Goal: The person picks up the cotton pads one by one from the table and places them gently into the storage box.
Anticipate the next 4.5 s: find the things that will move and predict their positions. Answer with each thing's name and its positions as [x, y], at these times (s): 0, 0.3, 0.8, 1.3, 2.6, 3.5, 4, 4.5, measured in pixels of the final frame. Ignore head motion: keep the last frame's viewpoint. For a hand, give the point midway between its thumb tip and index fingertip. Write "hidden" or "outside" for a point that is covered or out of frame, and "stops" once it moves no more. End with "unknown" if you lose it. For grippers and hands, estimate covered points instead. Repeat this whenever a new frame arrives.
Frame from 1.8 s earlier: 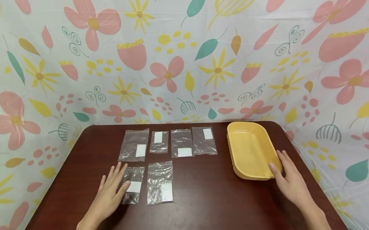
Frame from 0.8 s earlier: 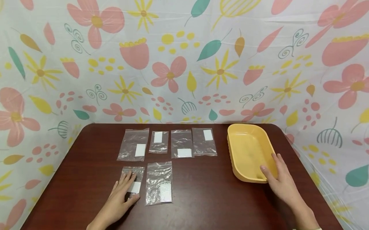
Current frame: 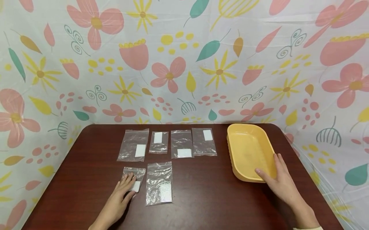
small clear zip bag with white cotton pad: [134, 183] [134, 182] [132, 179] [129, 175] [141, 163] [151, 161] [155, 160] [160, 160]
left hand: [142, 184] [141, 184] [139, 180] [136, 176] [147, 166] [156, 165] [161, 164] [165, 164]

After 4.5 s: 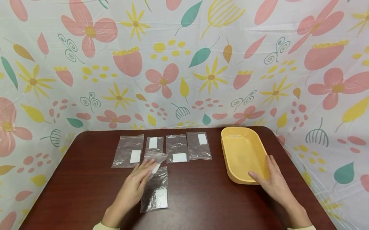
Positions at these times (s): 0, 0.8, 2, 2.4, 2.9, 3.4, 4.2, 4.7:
small clear zip bag with white cotton pad: [155, 164] [168, 161] [196, 158] [201, 156] [209, 154] [221, 152] [237, 154] [245, 157]
left hand: [160, 168] [173, 167] [200, 162] [207, 161] [216, 158] [229, 156] [244, 158] [254, 161]

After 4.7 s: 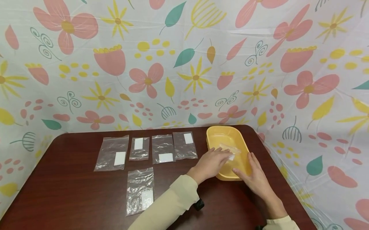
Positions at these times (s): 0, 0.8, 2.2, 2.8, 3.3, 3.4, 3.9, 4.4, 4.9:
small clear zip bag with white cotton pad: [229, 154] [232, 158] [231, 160] [229, 162] stops
left hand: [237, 158] [239, 161] [238, 165] [234, 159] [220, 157] [216, 156] [198, 156] [187, 157] [173, 162]

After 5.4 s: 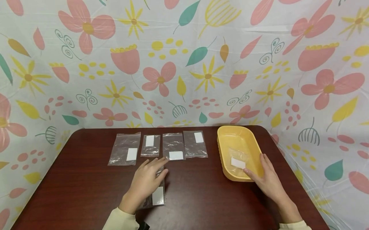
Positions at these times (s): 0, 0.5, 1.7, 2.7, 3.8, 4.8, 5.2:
clear zip bag with white cotton pad: [156, 190] [156, 190] [153, 182] [158, 182] [165, 180] [175, 168] [183, 165]
left hand: [175, 166] [172, 172] [170, 184] [170, 184] [167, 175] [176, 164] [184, 161]

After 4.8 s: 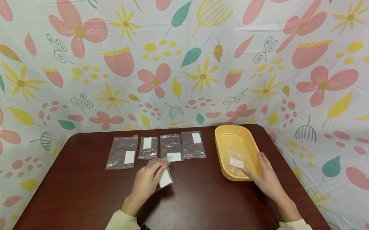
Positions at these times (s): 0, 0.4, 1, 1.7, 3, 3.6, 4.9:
clear zip bag with white cotton pad: [161, 174] [169, 171] [183, 167] [199, 163] [223, 156] [232, 154] [236, 161]
left hand: [173, 165] [181, 162] [196, 158] [213, 156] [235, 149] [244, 148] [247, 158]

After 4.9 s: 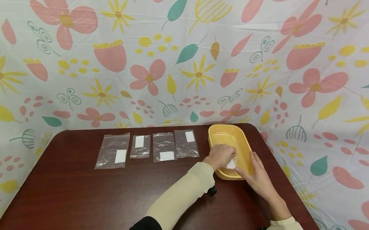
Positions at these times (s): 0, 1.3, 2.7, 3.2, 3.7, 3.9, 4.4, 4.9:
left hand: [240, 157] [231, 147] [170, 139] [152, 143] [139, 145] [135, 145] [129, 146] [128, 146]

